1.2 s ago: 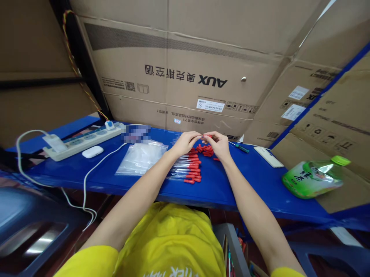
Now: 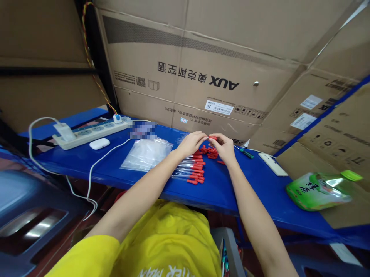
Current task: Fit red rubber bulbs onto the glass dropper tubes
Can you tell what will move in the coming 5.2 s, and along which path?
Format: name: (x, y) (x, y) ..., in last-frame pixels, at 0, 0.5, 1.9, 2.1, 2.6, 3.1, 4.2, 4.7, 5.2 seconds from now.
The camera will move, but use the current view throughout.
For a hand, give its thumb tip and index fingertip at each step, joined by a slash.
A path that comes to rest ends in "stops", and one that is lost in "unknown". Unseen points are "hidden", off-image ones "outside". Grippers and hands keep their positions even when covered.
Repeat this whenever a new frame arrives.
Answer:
clear glass dropper tube: (205, 138) (204, 139) (203, 139) (203, 139) (201, 139) (202, 140) (185, 150) hidden hidden
red rubber bulb: (213, 138) (213, 138) (211, 140) (211, 140) (209, 140) (209, 141) (196, 150) hidden hidden
left hand: (207, 138)/(209, 140) (206, 140)/(206, 143) (208, 141)/(207, 145) (208, 141)/(207, 145) (205, 140)/(205, 142) (206, 141)/(207, 143) (189, 146)/(191, 147) (189, 147)/(190, 147) (195, 138)/(197, 138)
right hand: (209, 139)/(209, 137) (210, 140)/(210, 138) (208, 141)/(207, 140) (207, 142)/(206, 140) (210, 141)/(209, 139) (209, 142)/(208, 141) (197, 147)/(196, 149) (210, 142)/(208, 144) (219, 158)/(221, 158)

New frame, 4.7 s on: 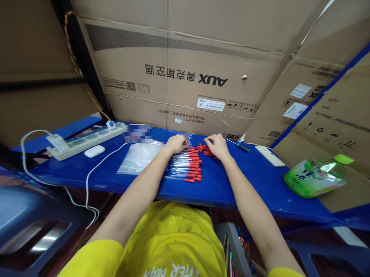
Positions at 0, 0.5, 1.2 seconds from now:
clear glass dropper tube: (188, 142) (192, 136) (198, 136)
red rubber bulb: hidden (216, 151) (205, 137)
left hand: (185, 146)/(186, 147) (190, 137)/(192, 137) (200, 137)/(198, 142)
right hand: (205, 140)/(204, 142) (215, 155)/(217, 154) (204, 140)/(206, 140)

